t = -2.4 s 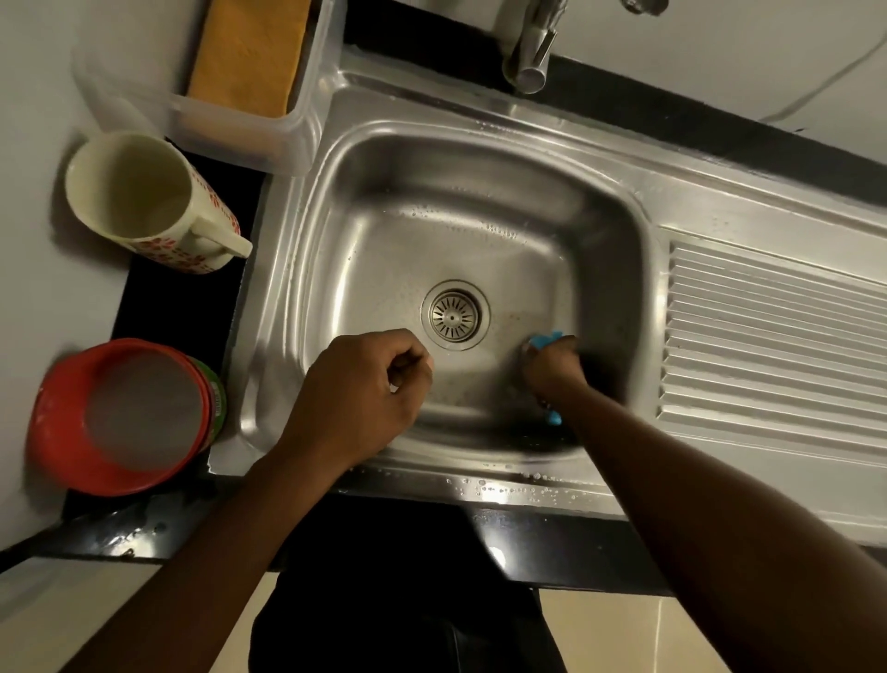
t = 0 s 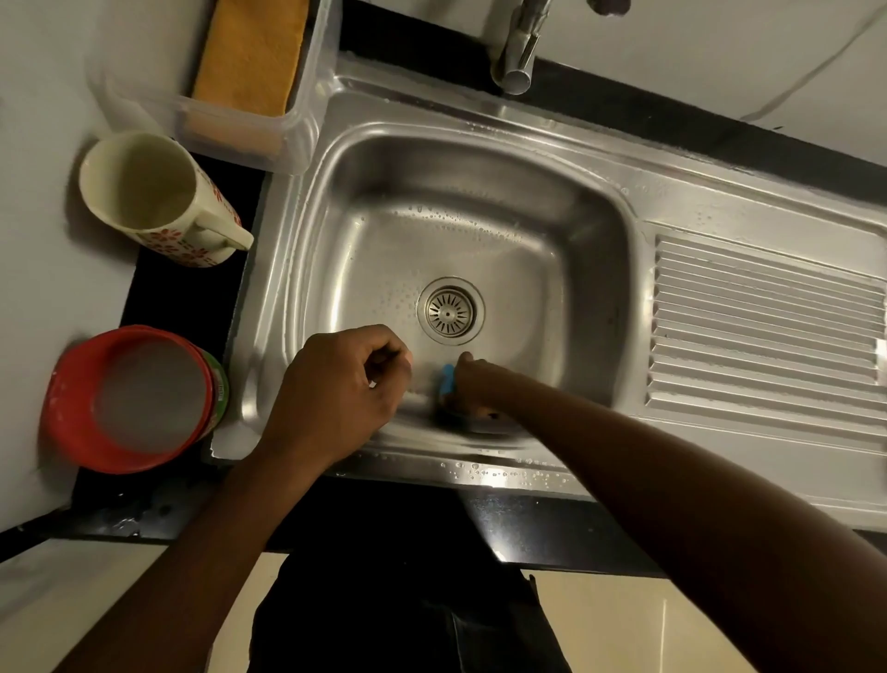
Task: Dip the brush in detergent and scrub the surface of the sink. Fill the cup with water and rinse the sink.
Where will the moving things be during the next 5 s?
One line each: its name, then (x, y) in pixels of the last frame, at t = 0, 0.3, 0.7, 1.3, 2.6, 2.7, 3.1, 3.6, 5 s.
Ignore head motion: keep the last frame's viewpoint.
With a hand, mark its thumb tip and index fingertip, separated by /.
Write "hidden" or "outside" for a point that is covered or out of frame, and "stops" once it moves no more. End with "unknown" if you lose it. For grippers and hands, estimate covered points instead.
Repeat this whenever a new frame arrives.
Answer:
blue scrub brush: (448, 383) (531, 342) (528, 363) (468, 363) (421, 414) (361, 484) outside (4, 649) outside
left hand: (406, 354)/(408, 365) (406, 355)/(408, 364) (402, 356)/(406, 365) (407, 348)/(408, 359) (227, 516)/(236, 522) (171, 552)/(186, 560) outside outside (194, 347)/(202, 335)
right hand: (447, 386)/(464, 373) (532, 353)/(546, 335) (526, 396)/(534, 394) (469, 372)/(485, 362) (440, 370)/(436, 354) (394, 428)/(391, 404) (185, 611)/(157, 573) (150, 559)/(121, 529) (161, 207)/(213, 215)

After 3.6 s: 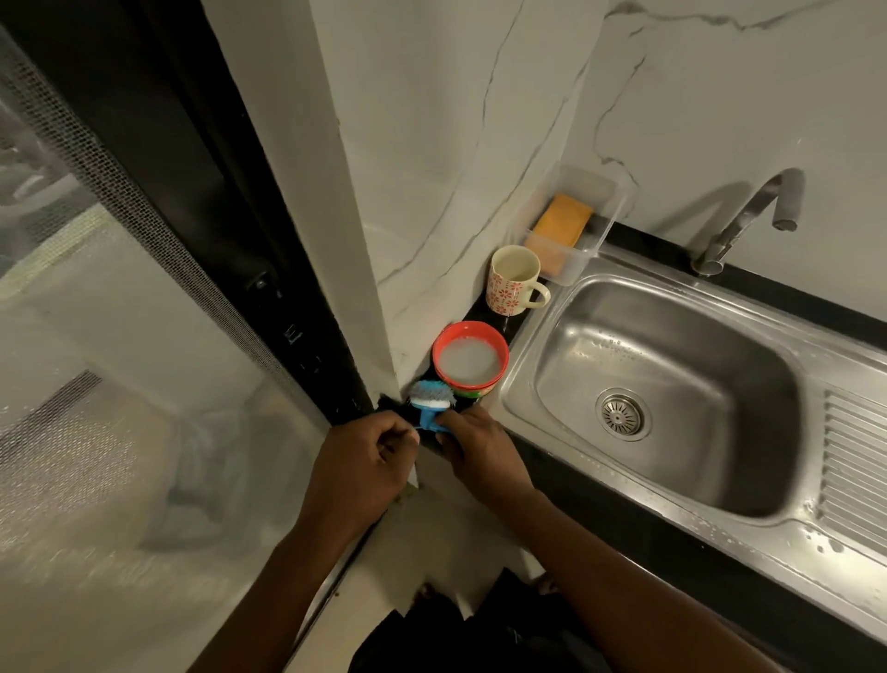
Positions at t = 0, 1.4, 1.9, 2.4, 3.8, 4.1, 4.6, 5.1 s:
blue scrub brush: (432, 409) (655, 277) stops
cream mug with red flowers: (514, 280) (512, 277) (515, 285) (640, 316) (712, 308) (724, 296) (729, 285) (724, 288)
left hand: (412, 434)/(416, 438) (536, 324)/(541, 320) (530, 325)/(538, 320) (601, 294)/(608, 292) (646, 301)/(655, 300) (670, 286)/(690, 294) (689, 281)/(707, 288) (722, 271)/(717, 291)
right hand: (441, 443)/(435, 418) (532, 271)/(542, 284) (538, 279)/(538, 310) (678, 316)/(661, 347) (748, 302)/(727, 342) (760, 292)/(738, 324) (772, 276)/(747, 306) (766, 279)/(741, 305)

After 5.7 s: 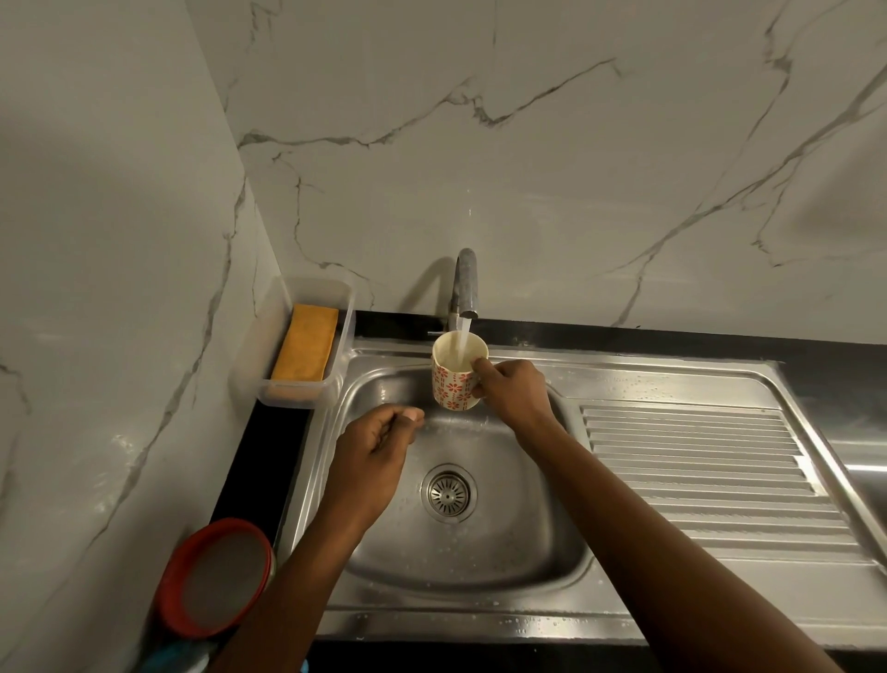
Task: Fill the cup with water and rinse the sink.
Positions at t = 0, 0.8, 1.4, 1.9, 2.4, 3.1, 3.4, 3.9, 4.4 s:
cream mug with red flowers: (459, 370) (460, 371) (462, 371) (457, 403) (403, 503) (377, 524) (354, 531) (440, 531) (416, 576)
left hand: (413, 410)/(427, 415) (408, 412)/(422, 417) (402, 414)/(419, 421) (386, 493)/(400, 493) (391, 596)/(331, 555) (392, 583)/(336, 548) (379, 576)/(313, 546) (417, 619)/(381, 570) (413, 631)/(371, 578)
right hand: (480, 358)/(475, 385) (479, 359)/(475, 385) (481, 359)/(477, 388) (479, 397)/(473, 423) (418, 487)/(440, 516) (382, 503)/(423, 516) (365, 510)/(403, 518) (448, 512)/(480, 518) (431, 555)/(469, 564)

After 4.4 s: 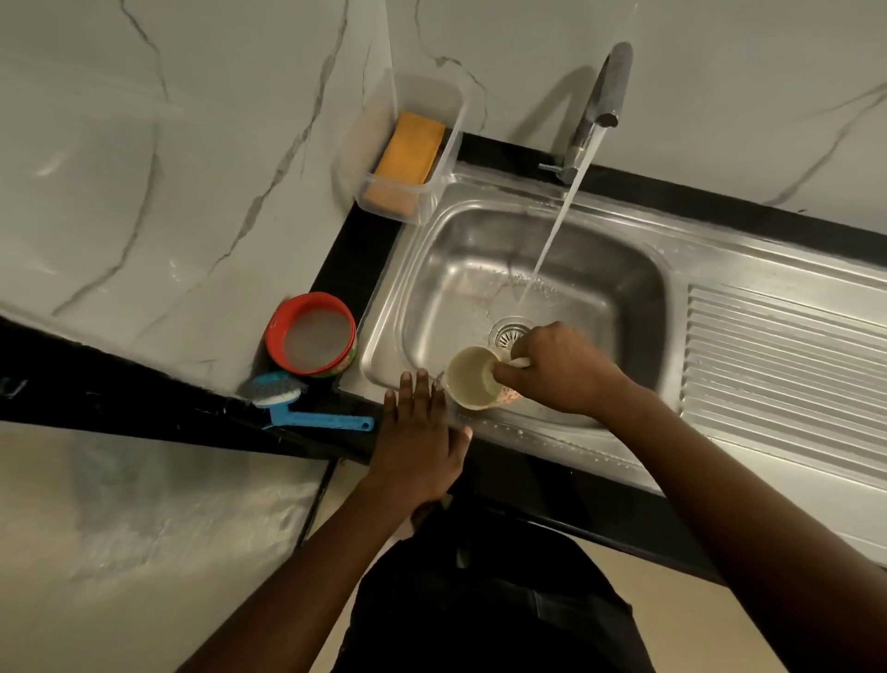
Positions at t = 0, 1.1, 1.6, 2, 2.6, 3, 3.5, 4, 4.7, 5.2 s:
cream mug with red flowers: (481, 377) (625, 429) (628, 437) (691, 466) (739, 477) (844, 490) (866, 501) outside outside outside
left hand: (466, 425)/(436, 379) (544, 463)/(523, 410) (559, 471)/(538, 416) (565, 473)/(538, 415) (666, 519)/(649, 456) (645, 486)/(600, 426) (747, 513)/(716, 448) (792, 548)/(782, 483) (794, 497)/(779, 443) (884, 546)/(871, 491)
right hand: (499, 364)/(534, 382) (639, 410)/(674, 430) (641, 419)/(683, 441) (708, 446)/(741, 471) (756, 461)/(799, 487) (861, 469)/outside (885, 486)/outside outside outside outside

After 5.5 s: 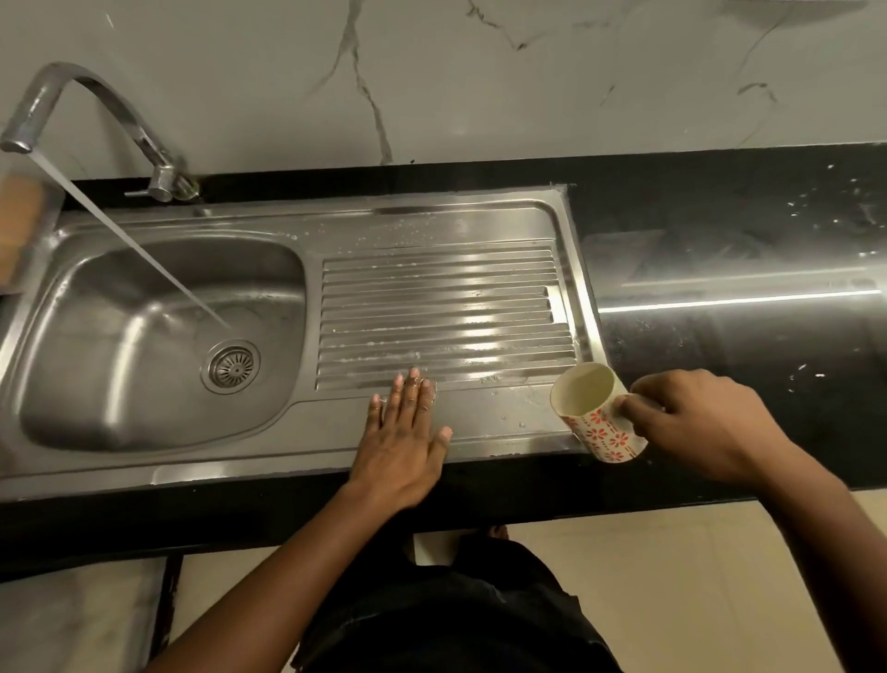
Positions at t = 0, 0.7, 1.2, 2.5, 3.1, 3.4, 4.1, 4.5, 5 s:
cream mug with red flowers: (599, 412) (637, 417) (600, 369) (584, 340) (584, 348) (607, 352) (597, 352) (607, 337) (603, 349)
left hand: (444, 425)/(428, 378) (516, 410)/(513, 367) (577, 390)/(573, 348) (532, 355)/(516, 313) (490, 345)/(447, 315) (504, 352)/(472, 316) (570, 373)/(537, 319) (438, 322)/(403, 294) (539, 348)/(526, 304)
right hand: (617, 392)/(620, 409) (647, 394)/(662, 418) (605, 339)/(631, 368) (586, 313)/(601, 341) (604, 331)/(609, 363) (626, 340)/(627, 366) (618, 344)/(611, 360) (630, 324)/(629, 354) (611, 327)/(611, 350)

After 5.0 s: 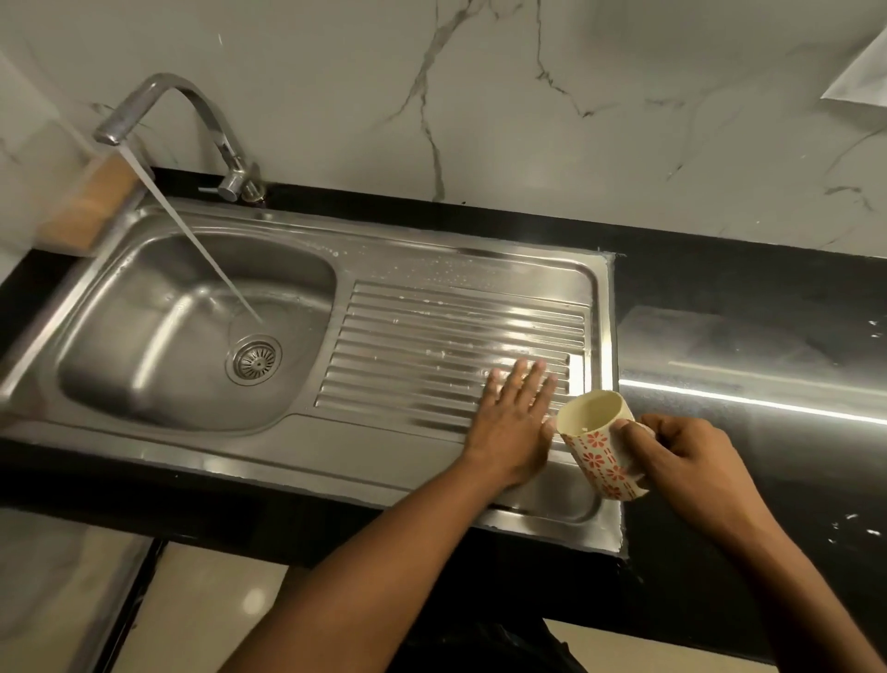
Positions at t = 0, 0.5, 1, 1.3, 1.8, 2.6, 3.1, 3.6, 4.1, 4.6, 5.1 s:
cream mug with red flowers: (604, 444) (449, 381) (321, 330) (209, 271) (140, 213) (135, 197) (137, 199) (137, 201) (143, 202) (146, 206) (154, 209)
left hand: (546, 418)/(544, 369) (368, 372)/(348, 337) (263, 354)/(274, 357) (169, 305)/(188, 312) (105, 259)/(102, 285) (95, 231)/(101, 256) (93, 230)/(102, 257) (93, 233)/(104, 259) (89, 241)/(101, 270) (92, 239)/(109, 268) (100, 234)/(113, 263)
right hand: (618, 423)/(614, 448) (449, 363)/(470, 381) (337, 321)/(350, 343) (233, 266)/(231, 290) (166, 220)/(159, 235) (162, 200)/(158, 223) (163, 202)/(159, 221) (162, 204)/(159, 223) (169, 210)/(168, 229) (172, 213)/(170, 232) (179, 214)/(175, 232)

